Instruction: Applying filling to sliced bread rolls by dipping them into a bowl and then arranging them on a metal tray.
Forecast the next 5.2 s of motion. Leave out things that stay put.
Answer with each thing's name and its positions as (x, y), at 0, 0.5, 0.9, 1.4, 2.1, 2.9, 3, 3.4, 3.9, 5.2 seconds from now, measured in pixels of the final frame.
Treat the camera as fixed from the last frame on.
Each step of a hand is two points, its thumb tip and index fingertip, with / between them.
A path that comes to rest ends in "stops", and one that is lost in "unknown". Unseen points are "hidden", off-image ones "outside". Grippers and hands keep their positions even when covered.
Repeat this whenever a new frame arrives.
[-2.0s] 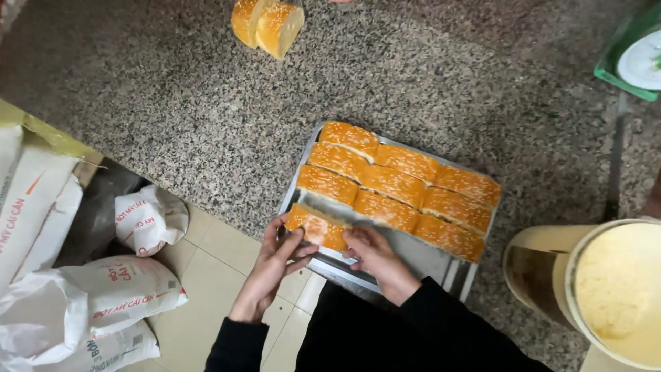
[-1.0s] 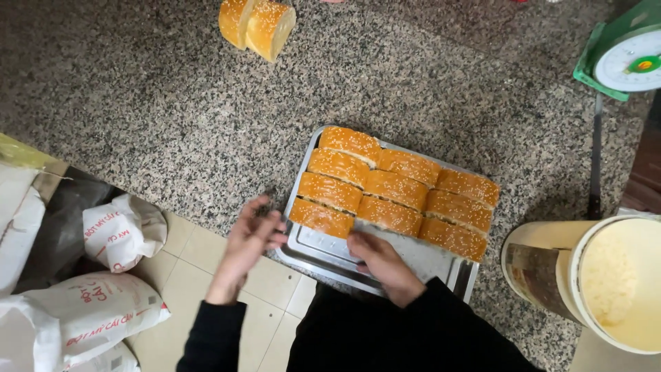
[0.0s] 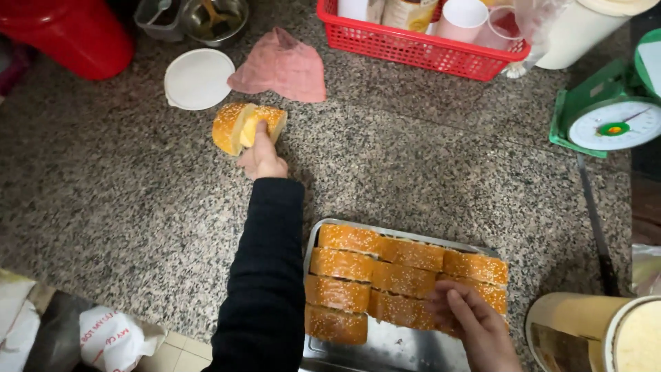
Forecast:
sesame bread roll slice: (263, 126) (332, 179) (473, 343) outside outside outside outside outside outside outside
left hand: (263, 120)/(250, 155) (321, 182)/(301, 164) (457, 337)/(439, 299) outside outside outside outside outside outside outside
right hand: (455, 290)/(438, 285) (453, 293)/(436, 289) outside/(505, 305) outside outside outside outside outside outside outside

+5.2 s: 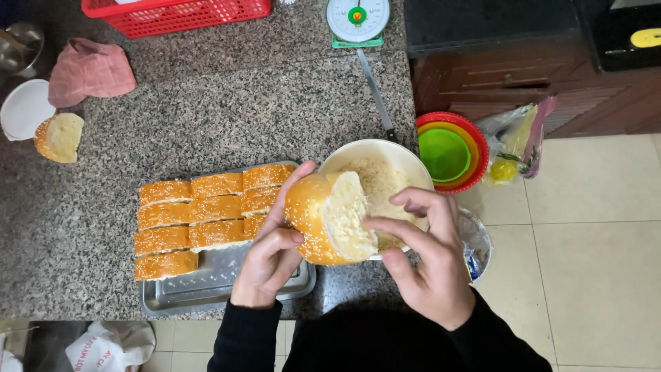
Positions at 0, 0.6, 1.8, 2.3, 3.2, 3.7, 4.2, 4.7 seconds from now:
sesame bread roll slice: (330, 218) (373, 206) (392, 198) (390, 203) (345, 182) (337, 193) (339, 198) (344, 211)
left hand: (301, 244)/(311, 167) (338, 250)/(327, 182) (394, 229)/(399, 172) (389, 230)/(399, 178) (334, 208)/(332, 140) (305, 219)/(313, 152) (315, 223)/(317, 155) (314, 235)/(320, 166)
right hand: (387, 248)/(366, 222) (394, 244)/(401, 187) (484, 170)/(475, 164) (471, 168)/(459, 166) (460, 173)/(448, 168) (390, 227)/(383, 211) (380, 226)/(404, 215) (402, 208)/(408, 191)

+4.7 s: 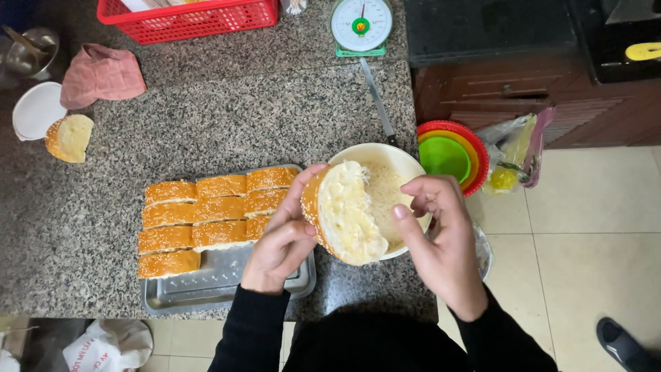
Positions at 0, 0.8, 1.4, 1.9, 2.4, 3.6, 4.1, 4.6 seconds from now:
sesame bread roll slice: (344, 212) (372, 186) (375, 186) (342, 201) (341, 202) (331, 208) (319, 208) (272, 217)
left hand: (314, 235)/(321, 168) (377, 214)/(372, 158) (377, 215)/(373, 166) (310, 216)/(323, 154) (317, 223)/(327, 160) (300, 232)/(308, 166) (285, 233)/(291, 169) (238, 251)/(230, 195)
right hand: (399, 210)/(406, 193) (472, 179)/(463, 177) (451, 184)/(443, 183) (386, 207)/(379, 186) (365, 240)/(367, 226) (374, 237)/(378, 230) (382, 245)/(383, 245) (347, 246)/(344, 234)

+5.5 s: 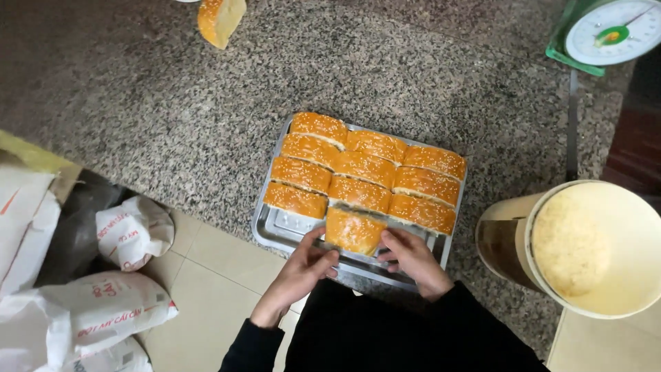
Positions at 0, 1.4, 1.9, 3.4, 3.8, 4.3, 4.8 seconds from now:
sesame bread roll slice: (220, 20) (220, 20) (224, 2) outside (640, 259) (625, 254) (660, 248)
left hand: (335, 254)/(330, 229) (200, 30)/(215, 53) outside/(202, 28) outside (620, 298)/(656, 233) (604, 284)/(639, 236) (642, 286)/outside
right hand: (383, 233)/(378, 233) (408, 178)/(403, 174) (415, 181)/(413, 181) outside outside outside outside

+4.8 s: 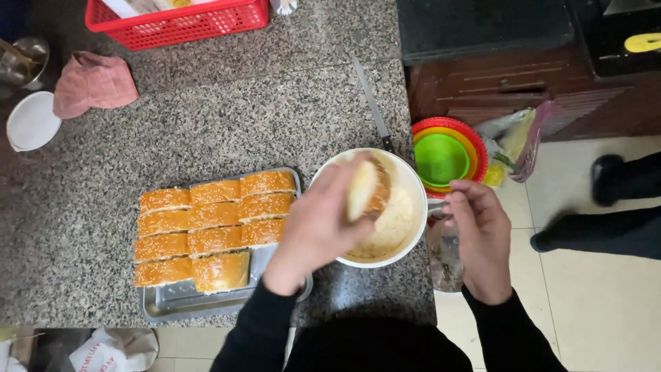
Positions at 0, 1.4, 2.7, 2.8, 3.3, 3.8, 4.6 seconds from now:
sesame bread roll slice: (368, 189) (368, 187) (346, 210) (348, 213) (325, 206) (321, 208) (345, 236)
left hand: (376, 224)/(365, 156) (373, 219)/(370, 166) (324, 219)/(330, 161) (330, 219)/(335, 161) (304, 214)/(312, 158) (300, 220)/(307, 161) (337, 248)/(345, 169)
right hand: (456, 194)/(452, 183) (447, 191)/(438, 182) (383, 214)/(381, 195) (378, 216)/(375, 201) (388, 223)/(380, 215) (397, 227)/(394, 220) (391, 214)/(385, 175)

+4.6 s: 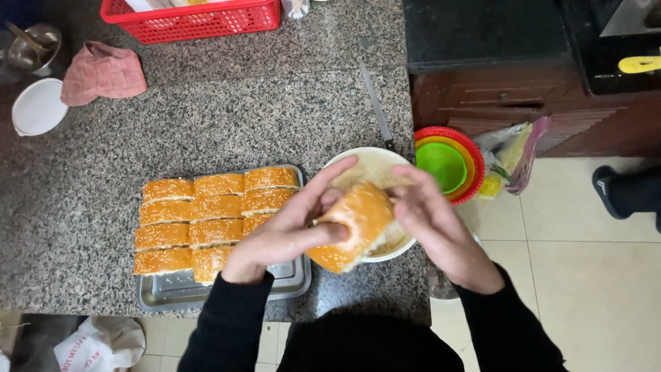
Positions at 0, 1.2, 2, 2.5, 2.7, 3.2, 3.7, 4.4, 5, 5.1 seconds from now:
sesame bread roll slice: (351, 226) (377, 180) (380, 185) (389, 191) (386, 197) (350, 201) (345, 202) (326, 199) (333, 209) (327, 210)
left hand: (342, 238)/(353, 163) (370, 211)/(370, 153) (376, 217)/(382, 170) (384, 224)/(392, 174) (382, 227)/(391, 185) (326, 215)/(336, 154) (316, 223)/(327, 160) (297, 218)/(307, 157) (310, 228)/(319, 166) (299, 229)/(306, 168)
right hand: (397, 207)/(391, 172) (454, 190)/(470, 172) (451, 186)/(454, 174) (453, 185)/(451, 175) (450, 183)/(445, 176) (403, 200)/(398, 184) (413, 209)/(413, 207) (402, 218)/(400, 219) (367, 227)/(370, 224) (394, 219)/(396, 216)

